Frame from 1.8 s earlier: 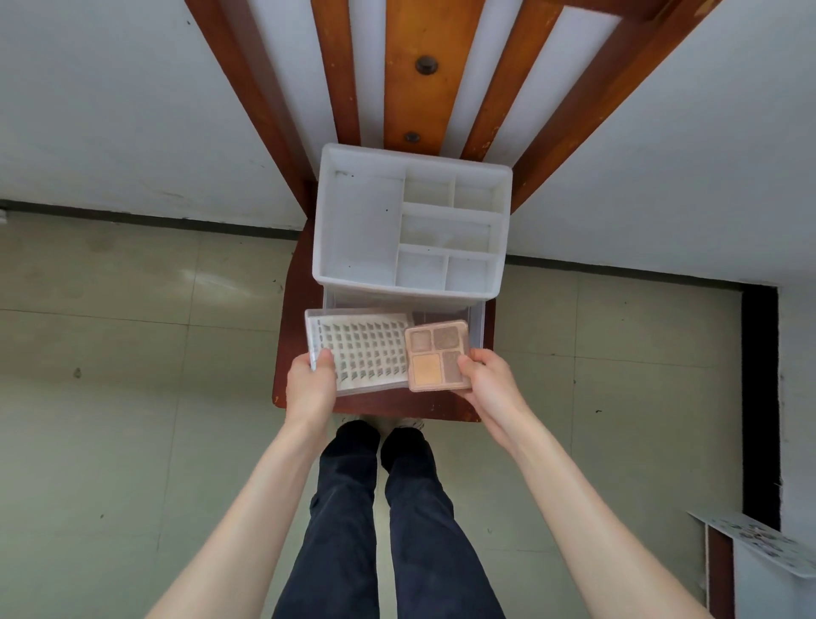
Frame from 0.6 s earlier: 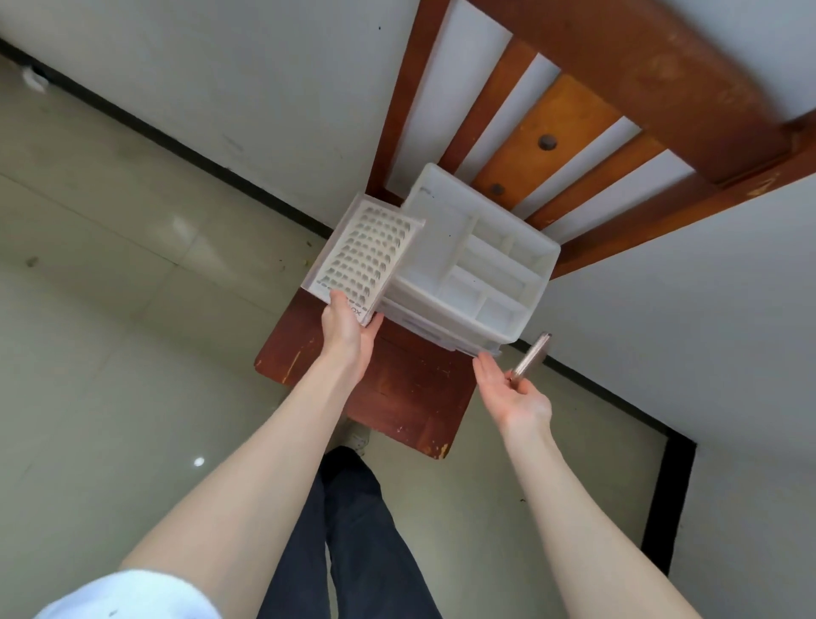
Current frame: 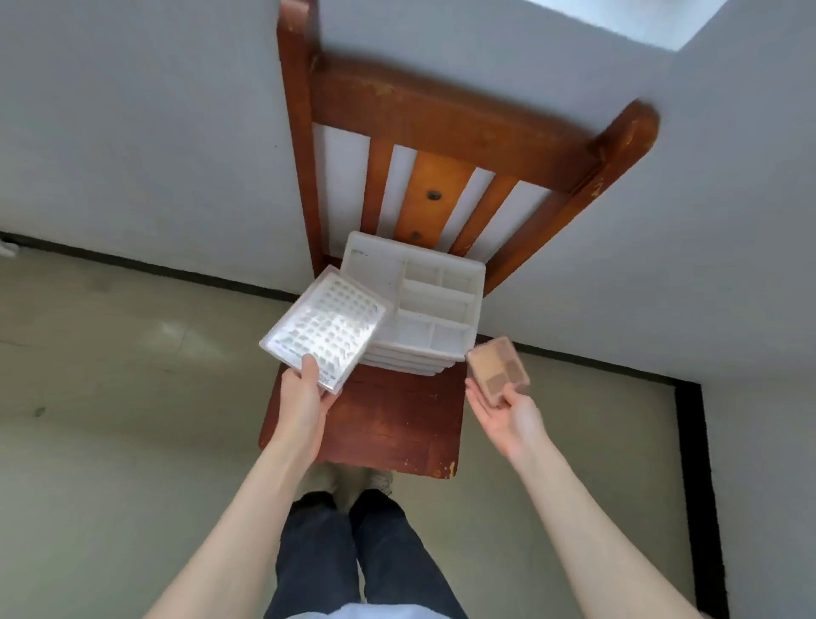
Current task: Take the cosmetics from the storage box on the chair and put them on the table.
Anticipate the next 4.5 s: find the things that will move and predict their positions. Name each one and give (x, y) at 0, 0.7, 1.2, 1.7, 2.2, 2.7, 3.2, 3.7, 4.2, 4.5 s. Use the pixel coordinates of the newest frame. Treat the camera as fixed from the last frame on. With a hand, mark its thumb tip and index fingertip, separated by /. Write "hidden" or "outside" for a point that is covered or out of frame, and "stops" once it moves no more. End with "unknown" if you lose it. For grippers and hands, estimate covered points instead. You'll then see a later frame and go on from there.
clear false eyelash tray: (326, 328) outside outside hidden hidden hidden hidden hidden hidden hidden
peach four-color eyeshadow palette: (497, 370) outside outside hidden hidden hidden hidden hidden hidden hidden
left hand: (308, 352)/(317, 343) (664, 553)/(650, 562) outside unknown
right hand: (499, 387)/(488, 380) outside unknown

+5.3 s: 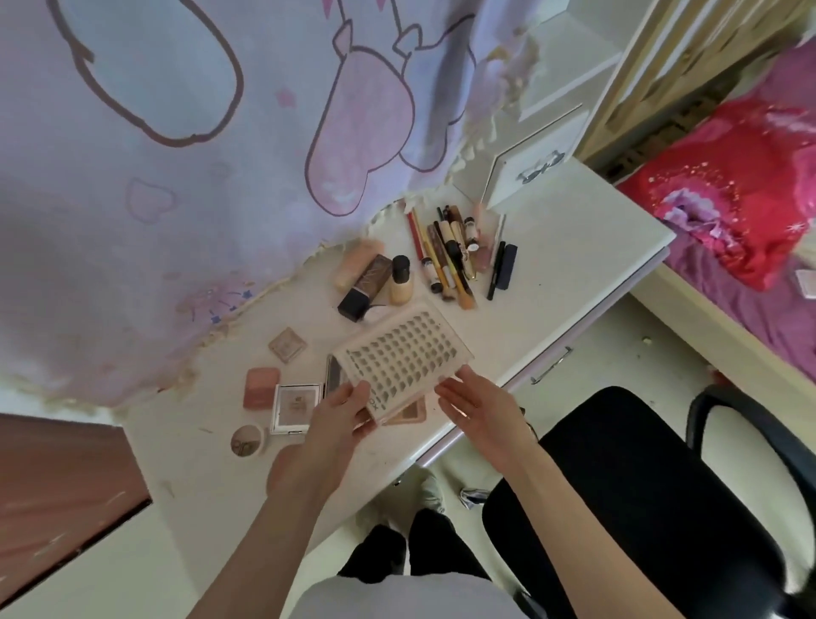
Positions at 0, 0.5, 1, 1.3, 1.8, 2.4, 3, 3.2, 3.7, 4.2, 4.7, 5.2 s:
clear false eyelash tray: (402, 359) (568, 281) (568, 233) (565, 231) (565, 231) hidden hidden hidden hidden hidden hidden hidden
left hand: (369, 384)/(381, 380) (479, 376)/(473, 340) (465, 394)/(479, 349) (473, 386)/(479, 350) (403, 382)/(388, 341) unknown
right hand: (459, 368)/(446, 373) (597, 296)/(589, 292) (594, 249)/(584, 243) (603, 247)/(595, 250) (455, 277)/(454, 247) outside unknown

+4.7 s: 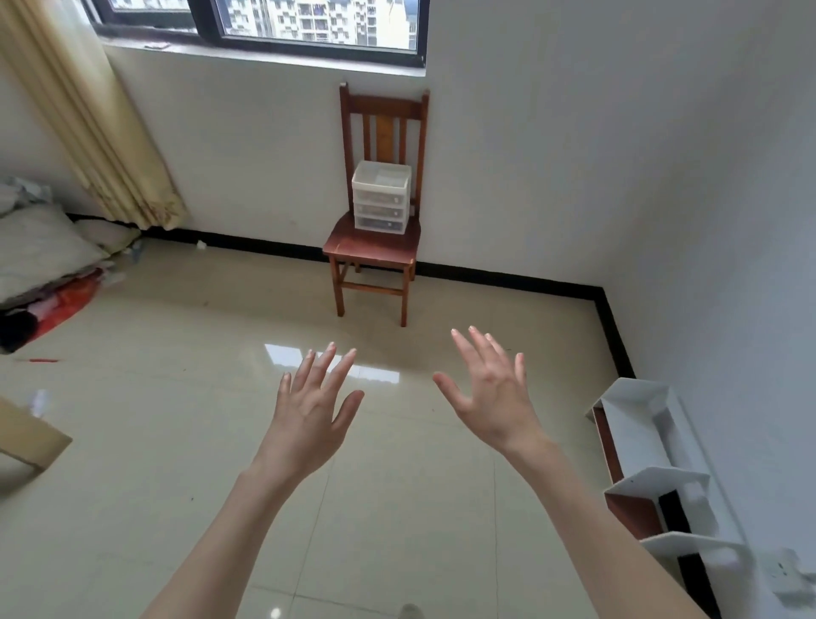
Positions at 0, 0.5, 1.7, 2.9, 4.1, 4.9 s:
dark nine-color eyeshadow palette: hidden hidden hidden hidden (377, 195) (384, 213)
left hand: (362, 388)/(351, 347) (347, 247)/(342, 225) (359, 153)/(358, 152) (365, 204)/(377, 216) (366, 215)/(374, 226) (370, 223)/(369, 218)
right hand: (436, 370)/(453, 325) (392, 235)/(405, 210) (379, 153)/(386, 147) (387, 195)/(386, 184) (383, 193)/(382, 187) (383, 220)/(387, 218)

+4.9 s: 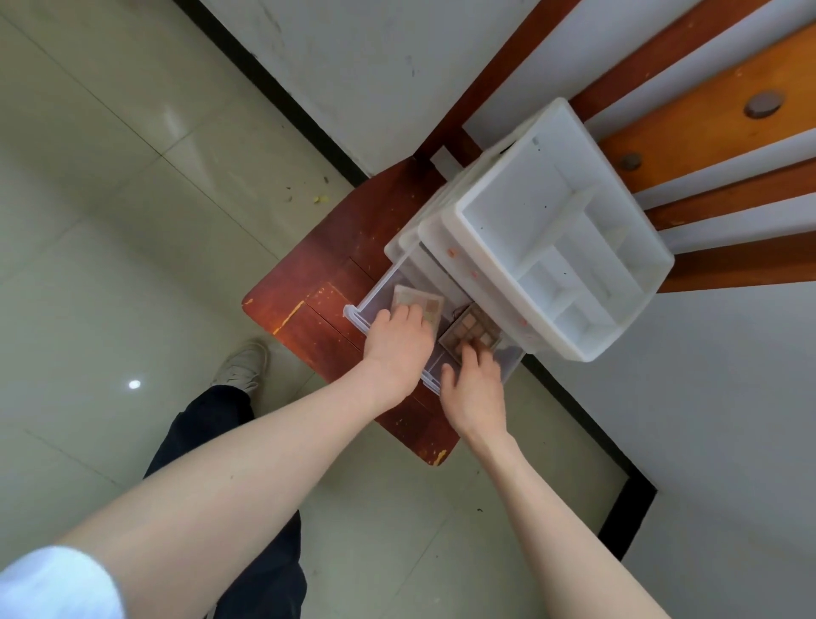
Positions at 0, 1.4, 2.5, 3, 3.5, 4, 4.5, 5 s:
white pastel eyeshadow palette: (417, 310) (429, 307) (350, 310) (364, 279) (361, 255) (404, 230) (402, 261) (360, 299)
dark nine-color eyeshadow palette: (469, 333) (435, 342) (381, 305) (397, 299) (392, 275) (421, 288) (414, 315) (401, 313)
small pink makeup palette: hidden (483, 323) (434, 339) (528, 430) (510, 414) (529, 372) (525, 366) (457, 381)
translucent plastic drawer: (431, 329) (431, 329) (431, 329) (431, 329) (431, 329) (470, 313) (455, 307) (438, 295)
left hand: (406, 351)/(419, 313) (424, 284)/(418, 282) (338, 304)/(352, 293) (352, 275)/(379, 268) (351, 254)/(376, 246) (392, 234)/(411, 225) (390, 264)/(399, 257) (347, 298)/(349, 291)
right hand: (449, 362)/(464, 339) (455, 335)/(450, 321) (430, 344)/(442, 339) (519, 440)/(515, 436) (498, 420)/(471, 410) (516, 381)/(495, 355) (514, 373)/(497, 345) (453, 388)/(446, 378)

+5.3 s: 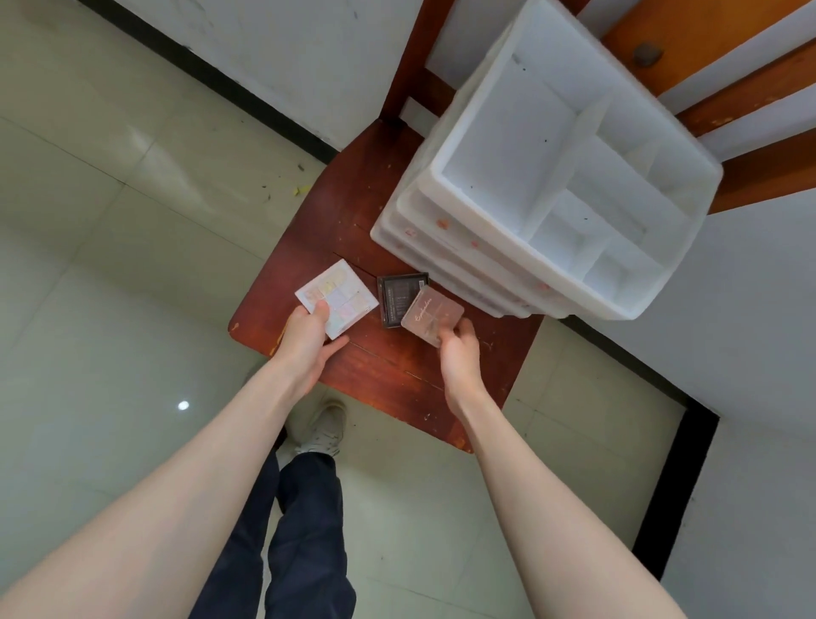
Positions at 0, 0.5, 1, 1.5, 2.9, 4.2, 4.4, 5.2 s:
white pastel eyeshadow palette: (337, 297) (336, 295) (278, 283) (308, 273) outside hidden hidden hidden
dark nine-color eyeshadow palette: (403, 300) (379, 308) (337, 286) (334, 305) outside hidden hidden hidden
small pink makeup palette: (432, 315) (424, 312) (397, 303) (388, 289) hidden hidden hidden hidden
left hand: (323, 302)/(328, 292) (321, 299)/(328, 292) (256, 286)/(267, 278) (287, 267)/(291, 264) outside unknown
right hand: (442, 317)/(437, 310) (430, 320)/(421, 310) (400, 316)/(388, 308) (389, 303)/(385, 297) unknown

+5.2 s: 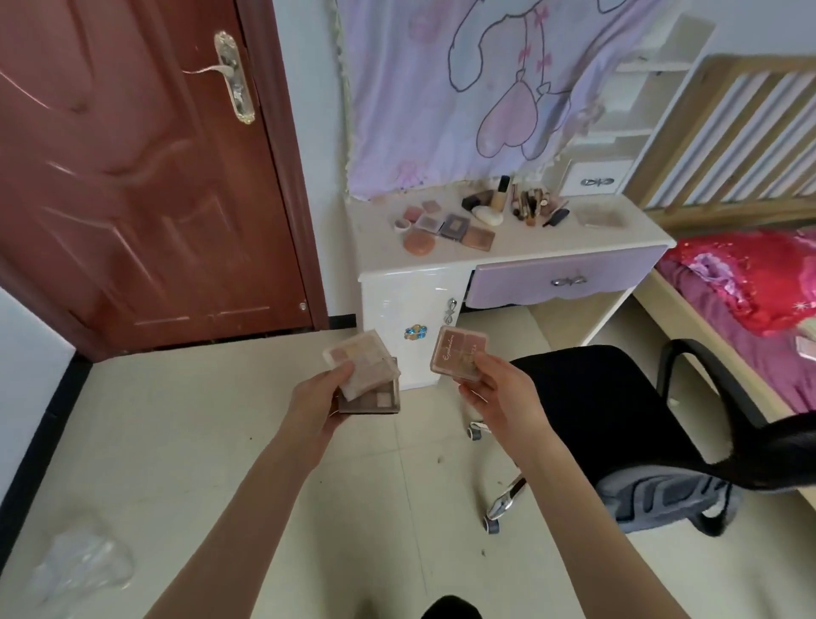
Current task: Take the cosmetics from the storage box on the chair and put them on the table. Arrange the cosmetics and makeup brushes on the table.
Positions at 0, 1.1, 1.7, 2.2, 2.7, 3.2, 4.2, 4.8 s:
white pastel eyeshadow palette: (361, 362) (381, 249) (366, 238) (371, 232) (380, 218) (380, 218) hidden hidden
dark nine-color eyeshadow palette: (369, 394) (394, 250) (388, 241) (388, 241) (388, 241) (388, 241) hidden hidden
small pink makeup palette: (459, 354) (454, 229) (445, 225) (437, 215) (436, 215) (435, 215) (435, 215) hidden
left hand: (351, 365)/(362, 367) (378, 242)/(374, 251) (361, 231)/(360, 236) (368, 227)/(352, 230) (464, 163)/(448, 167) (491, 181)/(478, 178) (603, 227)/(604, 209) (612, 218)/(597, 218)
right hand: (472, 359)/(464, 357) (458, 227)/(456, 223) (449, 223)/(448, 223) (452, 212)/(450, 214) (489, 161)/(484, 158) (515, 171)/(510, 162) (616, 222)/(619, 212) (611, 219)/(621, 202)

